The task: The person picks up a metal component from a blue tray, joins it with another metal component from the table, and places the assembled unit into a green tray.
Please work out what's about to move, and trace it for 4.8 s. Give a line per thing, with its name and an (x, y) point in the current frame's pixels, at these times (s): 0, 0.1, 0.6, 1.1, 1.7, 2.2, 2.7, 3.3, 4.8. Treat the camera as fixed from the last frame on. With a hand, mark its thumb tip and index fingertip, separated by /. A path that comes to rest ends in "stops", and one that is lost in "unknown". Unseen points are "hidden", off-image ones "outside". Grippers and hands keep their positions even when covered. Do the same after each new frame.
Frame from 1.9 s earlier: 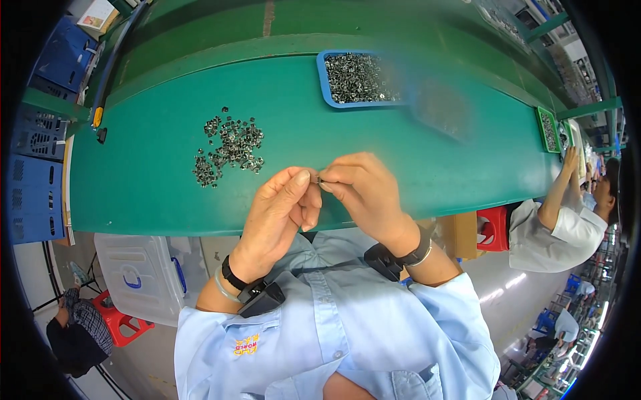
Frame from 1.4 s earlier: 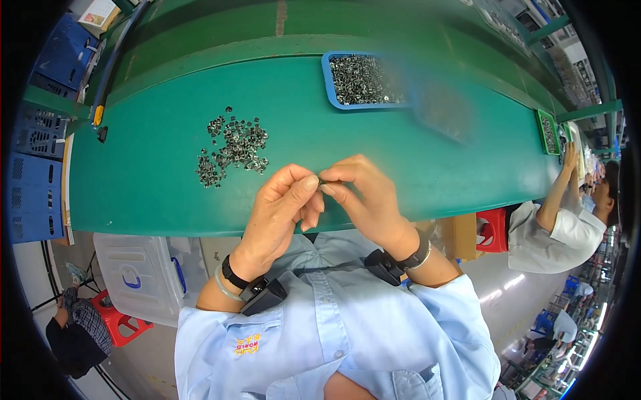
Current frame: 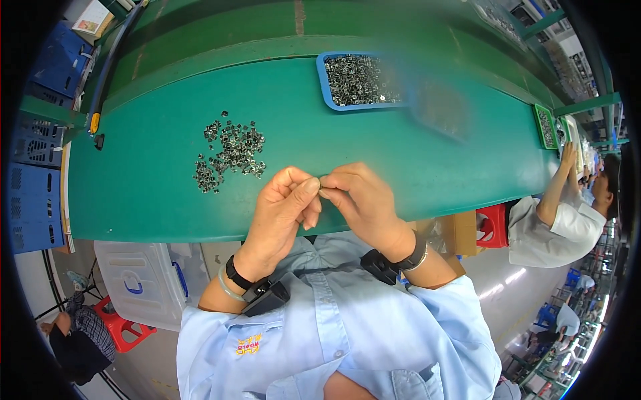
small black and silver metal component: (319, 186) (319, 184) (321, 191) (319, 192) (321, 192) (322, 189) (359, 104) hidden hidden
small black and silver metal component: hidden hidden hidden hidden hidden hidden hidden (256, 123) (316, 181)
left hand: (310, 180)/(315, 189) (309, 178)/(314, 186) (304, 182)/(313, 193) (304, 184)/(312, 192) (307, 186)/(314, 191) (303, 180)/(314, 190) (288, 178)/(297, 181) (280, 188)/(290, 190) unknown
right hand: (324, 193)/(326, 184) (325, 190)/(326, 182) (323, 197)/(326, 188) (320, 198)/(324, 190) (322, 199)/(328, 193) (322, 195)/(329, 188) (368, 110)/(371, 103) (266, 124)/(259, 116) (322, 186)/(322, 178)

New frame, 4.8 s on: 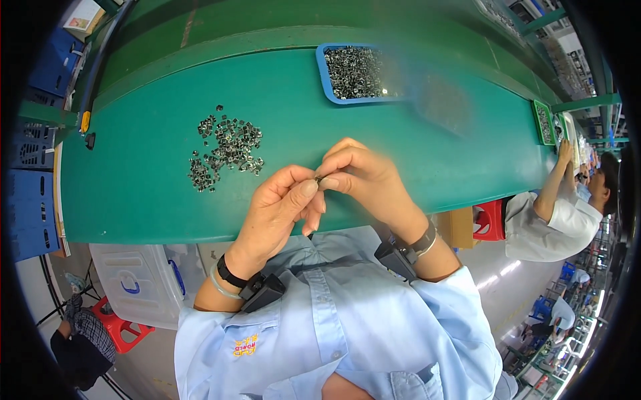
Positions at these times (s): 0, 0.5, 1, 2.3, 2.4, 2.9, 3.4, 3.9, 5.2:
small black and silver metal component: (317, 179) (318, 180) (318, 181) (318, 191) (317, 191) (315, 190) (322, 193) (322, 207) (323, 203)
right hand: (324, 184)/(325, 176) (325, 185)/(320, 179) (325, 185)/(320, 180) (319, 193)/(324, 184) (319, 196)/(323, 186) (321, 196)/(323, 188) (326, 200)/(332, 190) (325, 211)/(329, 201) unknown

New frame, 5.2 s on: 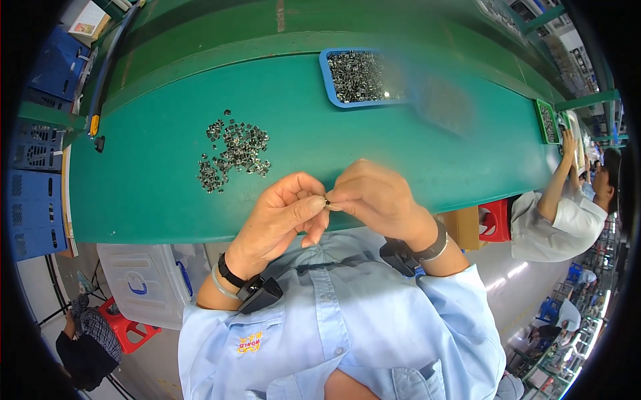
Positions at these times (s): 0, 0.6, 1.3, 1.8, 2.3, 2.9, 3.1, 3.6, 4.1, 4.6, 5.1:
small black and silver metal component: (327, 203) (329, 201) (336, 185) (335, 180) (335, 183) (334, 188) (335, 188) (337, 184) (338, 178) (344, 171) (385, 93)
left hand: (316, 197)/(320, 200) (318, 196)/(322, 200) (321, 176)/(333, 192) (323, 177)/(332, 186) (325, 180)/(328, 182) (322, 178)/(329, 185) (323, 177)/(330, 186) (323, 174)/(333, 181) (325, 176)/(334, 178) (330, 174)/(341, 178) (294, 185)/(303, 185)

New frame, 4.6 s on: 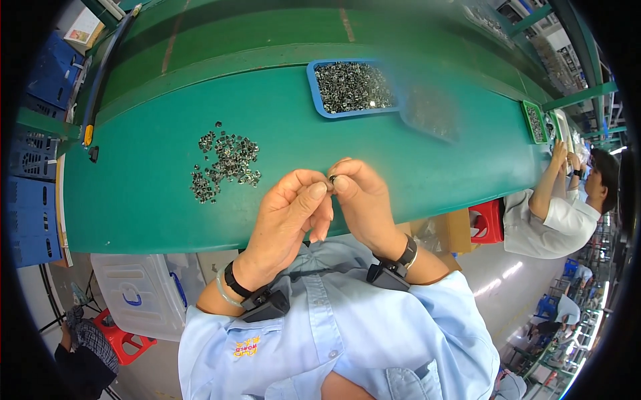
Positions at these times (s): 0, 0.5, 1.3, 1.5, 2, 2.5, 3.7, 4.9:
small black and silver metal component: (332, 179) (371, 103) hidden hidden hidden hidden hidden hidden
small black and silver metal component: hidden hidden (261, 160) (273, 174) (299, 190) (308, 194) (312, 200) (306, 199)
left hand: (318, 182)/(329, 186) (284, 194)/(293, 194) (263, 203)/(274, 202) (260, 188)/(272, 188) (287, 186)/(300, 187) (300, 195)/(305, 197) (298, 200)/(304, 203) (297, 194)/(298, 202)
right hand: (338, 181)/(334, 179) (379, 101)/(379, 95) (270, 163)/(267, 156) (283, 178)/(281, 167) (308, 194)/(309, 183) (316, 199)/(313, 189) (316, 207)/(317, 197) (310, 205)/(312, 197)

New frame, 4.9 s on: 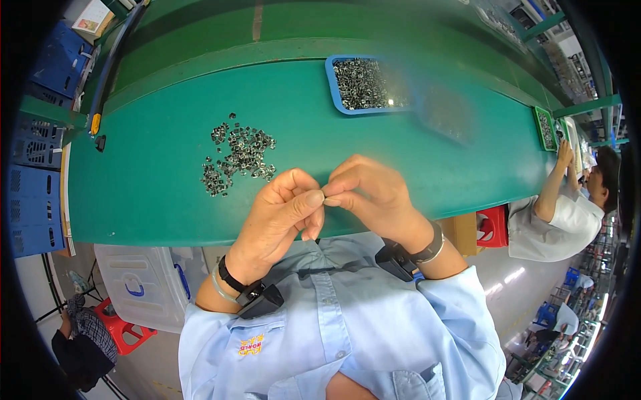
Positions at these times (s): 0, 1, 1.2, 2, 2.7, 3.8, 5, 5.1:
small black and silver metal component: hidden hidden hidden hidden (295, 157) (317, 188) (320, 196) (319, 196)
left hand: (314, 191)/(314, 199) (308, 193)/(311, 202) (309, 185)/(316, 197) (314, 224)/(319, 229) (277, 198)/(289, 201) (307, 185)/(317, 188) (311, 192)/(314, 199) (310, 191)/(315, 198)
right hand: (326, 203)/(330, 194) (325, 206)/(328, 196) (327, 201)/(328, 193) (373, 99)/(373, 91) (306, 164)/(302, 152) (326, 194)/(328, 183) (327, 202)/(329, 195) (326, 202)/(329, 195)

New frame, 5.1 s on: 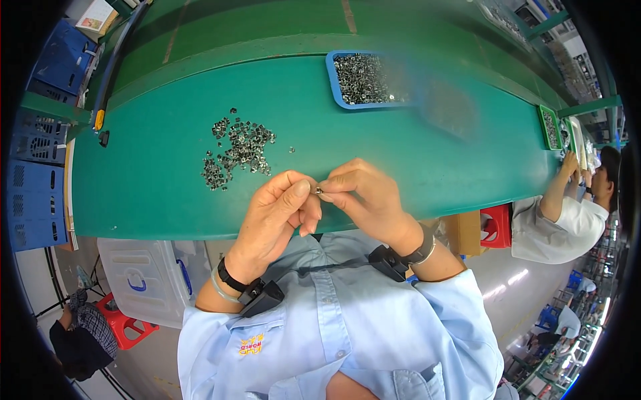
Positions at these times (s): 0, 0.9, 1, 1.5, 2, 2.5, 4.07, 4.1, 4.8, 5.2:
small black and silver metal component: (317, 190) (320, 191) (321, 192) (319, 195) (322, 191) (328, 172) hidden hidden hidden hidden
small black and silver metal component: (292, 150) (292, 150) (292, 150) (292, 150) (292, 150) (292, 150) (318, 188) (319, 188) (320, 190) (318, 203)
right hand: (325, 197)/(327, 189) (327, 197)/(330, 189) (326, 198)/(329, 189) (325, 201)/(326, 192) (327, 195)/(329, 187) (341, 172)/(347, 164) (325, 193)/(327, 183) (326, 194)/(328, 183) (326, 196)/(328, 188) (323, 206)/(324, 197)

